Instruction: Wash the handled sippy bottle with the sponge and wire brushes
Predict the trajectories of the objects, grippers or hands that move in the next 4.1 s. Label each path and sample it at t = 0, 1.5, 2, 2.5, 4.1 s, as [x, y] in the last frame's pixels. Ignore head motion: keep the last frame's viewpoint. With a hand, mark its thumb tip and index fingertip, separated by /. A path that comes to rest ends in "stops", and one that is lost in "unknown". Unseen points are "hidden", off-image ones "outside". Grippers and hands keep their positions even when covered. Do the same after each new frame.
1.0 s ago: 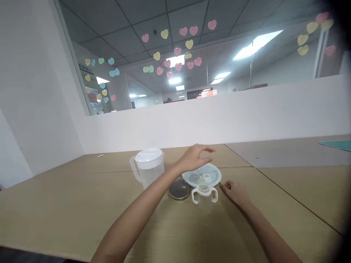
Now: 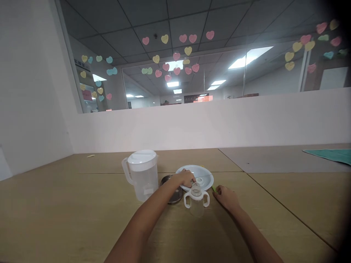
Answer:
yellow sponge brush with green handle: [214, 189] [225, 170] [210, 168] [203, 168] [207, 172]
left hand: [191, 188]/[196, 186] [183, 161]/[186, 163] [191, 162]/[193, 164] [188, 162]/[191, 167] unknown
right hand: [215, 192]/[218, 194] [235, 181]/[235, 184] [223, 175]/[229, 182] [212, 177]/[209, 176] [219, 178]/[218, 183]

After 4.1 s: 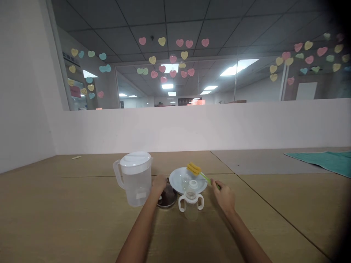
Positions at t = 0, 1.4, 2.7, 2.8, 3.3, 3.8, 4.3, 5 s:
clear bottle cap: [185, 181] [182, 171] [166, 188] stops
clear silicone nipple: hidden hidden [184, 187] [184, 187] [183, 182] [182, 170] [180, 166] [167, 194]

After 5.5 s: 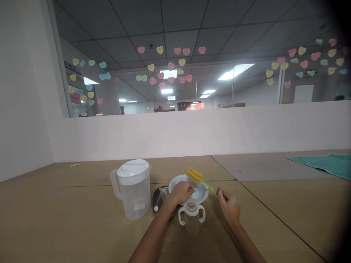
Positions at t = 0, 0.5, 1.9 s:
white bottle collar ring: [195, 192] [193, 193] [180, 175]
left hand: [191, 192]/[193, 193] [193, 200]/[194, 194] [183, 174]/[180, 173]

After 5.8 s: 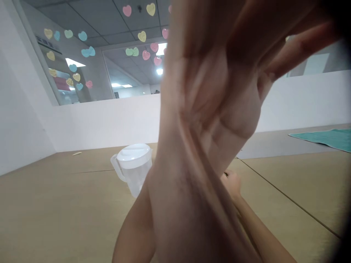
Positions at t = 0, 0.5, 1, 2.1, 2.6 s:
yellow sponge brush with green handle: hidden hidden [200, 157] [209, 161] [199, 174]
clear sippy bottle with white handles: [195, 194] [195, 194] [195, 194] [180, 175] [173, 172]

